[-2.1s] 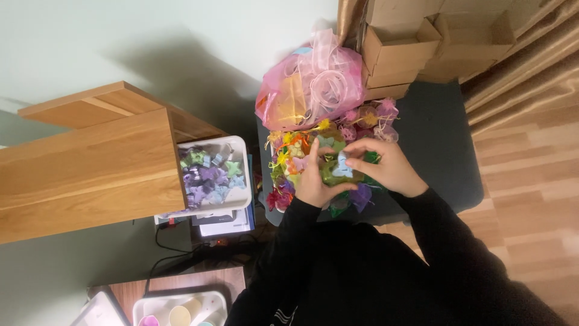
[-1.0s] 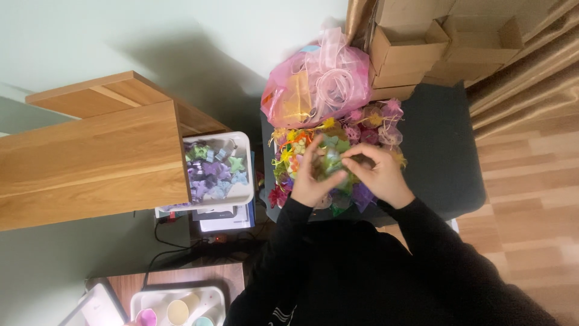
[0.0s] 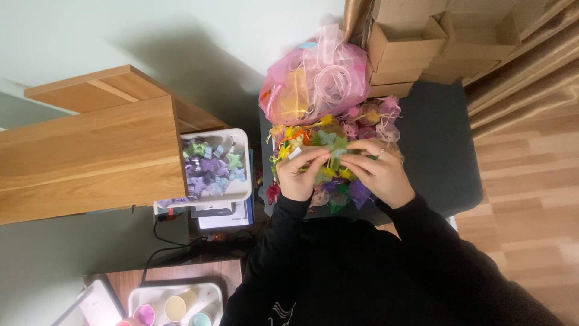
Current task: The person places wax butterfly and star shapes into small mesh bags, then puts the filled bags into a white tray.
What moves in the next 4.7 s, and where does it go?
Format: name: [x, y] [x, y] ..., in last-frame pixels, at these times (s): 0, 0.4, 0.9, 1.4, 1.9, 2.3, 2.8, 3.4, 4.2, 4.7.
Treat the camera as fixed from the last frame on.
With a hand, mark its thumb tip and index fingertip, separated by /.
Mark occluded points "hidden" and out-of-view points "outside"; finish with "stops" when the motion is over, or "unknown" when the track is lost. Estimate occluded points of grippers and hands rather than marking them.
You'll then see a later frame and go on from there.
green mesh bag: [336, 163] [322, 169] [320, 173] [312, 171] [319, 169] [330, 167] [335, 143] [359, 151] stops
light blue wax butterfly: [337, 155] [320, 164] [318, 172] [311, 169] [317, 169] [326, 168] [332, 138] hidden hidden hidden
yellow mesh bag: [294, 93] [294, 93] [294, 93] [294, 93] [294, 93] [294, 93] [294, 93] [294, 93] [311, 91] [317, 95]
left hand: [326, 155]/[325, 149] [305, 156]/[300, 146] [304, 160]/[295, 147] [291, 154]/[280, 140] [308, 150]/[301, 138] [313, 139]/[306, 126] [294, 138]/[285, 129] [296, 125]/[292, 118] [317, 123]/[312, 111] [322, 133]/[297, 95]
right hand: [346, 165]/[344, 156] [353, 166]/[348, 162] [347, 165]/[350, 159] [351, 161]/[348, 151] [365, 155]/[360, 144] [327, 172]/[327, 152] [339, 136]/[339, 128] [344, 120]/[347, 105] [322, 105]/[319, 95] [337, 101]/[333, 85]

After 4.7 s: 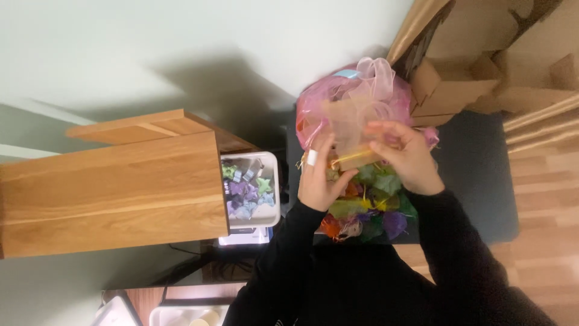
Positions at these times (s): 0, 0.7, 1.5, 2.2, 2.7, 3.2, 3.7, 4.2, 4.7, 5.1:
yellow mesh bag: [351, 136] [320, 197] [297, 219] [290, 237] [300, 230] [297, 228] [294, 230] [272, 229] [224, 245] [212, 250]
left hand: [354, 172]/[330, 135] [322, 196]/[302, 174] [309, 212]/[281, 186] [293, 235]/[282, 203] [305, 235]/[290, 204] [292, 223]/[283, 203] [310, 257]/[280, 203] [289, 233]/[264, 203] [237, 243]/[203, 229] [227, 249]/[190, 236]
right hand: [372, 144]/[368, 126] [319, 224]/[322, 190] [294, 249]/[291, 202] [287, 254]/[279, 222] [302, 232]/[304, 199] [301, 222]/[299, 207] [298, 214]/[308, 207] [282, 223]/[286, 215] [231, 228]/[223, 211] [219, 217]/[210, 209]

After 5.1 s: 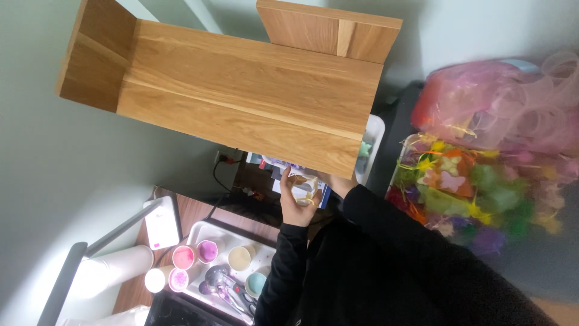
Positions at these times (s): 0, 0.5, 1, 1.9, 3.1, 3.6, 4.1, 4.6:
yellow mesh bag: [303, 188] [330, 185] [409, 180] [457, 181] [466, 179] [449, 179] [380, 180] [329, 189]
lavender wax butterfly: hidden [355, 161] [437, 181] [462, 179] [458, 181] [438, 182] [368, 180] hidden
left hand: [319, 193]/[287, 166] [344, 188]/[323, 161] [410, 195]/[411, 151] [458, 198]/[456, 150] [460, 202]/[452, 149] [419, 161]/[435, 162] [359, 161]/[381, 160] [313, 174]/[325, 169]
right hand: [315, 160]/[309, 149] [354, 171]/[357, 149] [435, 195]/[437, 168] [459, 190]/[466, 180] [502, 193]/[500, 188] [490, 192]/[491, 191] [447, 145]/[445, 140] [354, 159]/[353, 136]

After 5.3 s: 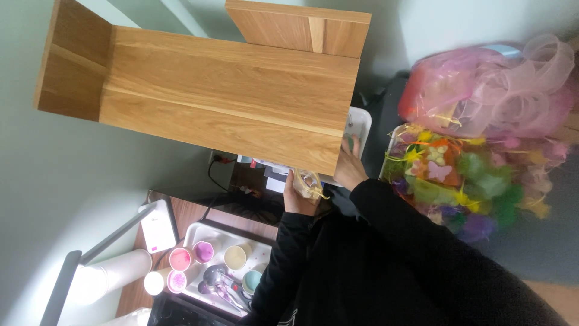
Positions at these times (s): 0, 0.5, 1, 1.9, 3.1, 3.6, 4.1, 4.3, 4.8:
yellow mesh bag: [308, 184] [302, 181] [305, 181] [373, 175] [412, 164] [335, 175] [326, 181] [337, 173] [399, 164]
lavender wax butterfly: hidden hidden hidden [369, 175] [398, 170] hidden hidden hidden [381, 168]
bunch of blue and lavender wax shapes: hidden hidden hidden [415, 154] [507, 166] [505, 156] stops
pale blue wax butterfly: [347, 157] [347, 157] [347, 157] [347, 157] [347, 157] [347, 157] [348, 160] [357, 163] [448, 153]
left hand: [289, 171]/[305, 163] [283, 171]/[299, 168] [286, 171]/[301, 162] [364, 159]/[379, 157] [395, 154]/[414, 150] [316, 169]/[329, 160] [306, 166]/[321, 158] [311, 164]/[326, 155] [375, 150]/[393, 152]
right hand: [331, 167]/[318, 149] [324, 161]/[316, 148] [321, 160]/[313, 147] [417, 174]/[419, 155] [482, 172]/[494, 155] [353, 170]/[354, 156] [350, 166]/[354, 151] [355, 170]/[359, 156] [457, 161]/[476, 139]

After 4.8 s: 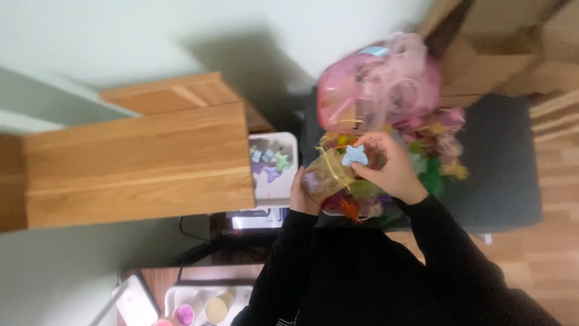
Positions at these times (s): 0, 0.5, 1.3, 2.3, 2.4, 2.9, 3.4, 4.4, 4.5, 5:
yellow mesh bag: [327, 174] [365, 168] [369, 166] [371, 169] [368, 169] [363, 154] [380, 162] [442, 112] [447, 116] [423, 118]
lavender wax butterfly: [312, 182] [348, 170] [355, 172] [364, 172] [361, 173] hidden hidden [418, 111] [425, 118] [408, 128]
pale blue wax butterfly: [355, 156] [399, 158] [371, 165] [373, 172] [370, 173] [361, 155] [387, 141] [437, 113] [443, 118] [420, 121]
left hand: [301, 168]/[318, 165] [342, 156]/[356, 152] [354, 160]/[359, 150] [354, 156]/[360, 158] [349, 155]/[353, 153] [328, 144]/[335, 143] [358, 144]/[367, 140] [369, 151]/[363, 135] [383, 156]/[379, 136] [397, 168]/[398, 144]
right hand: [355, 164]/[361, 141] [405, 167]/[414, 154] [399, 155]/[393, 147] [396, 163]/[393, 160] [399, 164]/[394, 157] [430, 165]/[426, 151] [376, 172]/[375, 155] [448, 106]/[460, 100] [456, 109]/[467, 103] [425, 107]/[432, 106]

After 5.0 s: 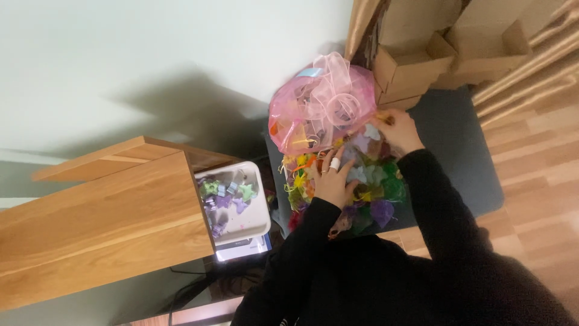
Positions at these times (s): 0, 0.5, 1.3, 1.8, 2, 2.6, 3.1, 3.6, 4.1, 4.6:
yellow mesh bag: [375, 129] [370, 135] [384, 144] stops
pale blue wax butterfly: [372, 133] [369, 138] [380, 145] stops
yellow mesh bag: [297, 137] [297, 137] [295, 125] [329, 164] [332, 191] [312, 212] [304, 222] [297, 233] [261, 240] [218, 260]
left hand: [356, 184]/[352, 161] [358, 174]/[348, 154] [300, 159]/[278, 138] [319, 184]/[317, 161] [319, 197]/[321, 189] [307, 214]/[301, 216] [316, 232]/[305, 210] [315, 250]/[308, 209] [281, 242]/[266, 218] [230, 254]/[204, 245]
right hand: [371, 122]/[379, 118] [377, 135]/[383, 130] [308, 143]/[303, 136] [351, 157]/[344, 152] [345, 175]/[340, 168] [319, 223]/[312, 213] [317, 223]/[310, 219] [314, 241]/[299, 242] [269, 234]/[259, 237] [223, 246]/[210, 235]

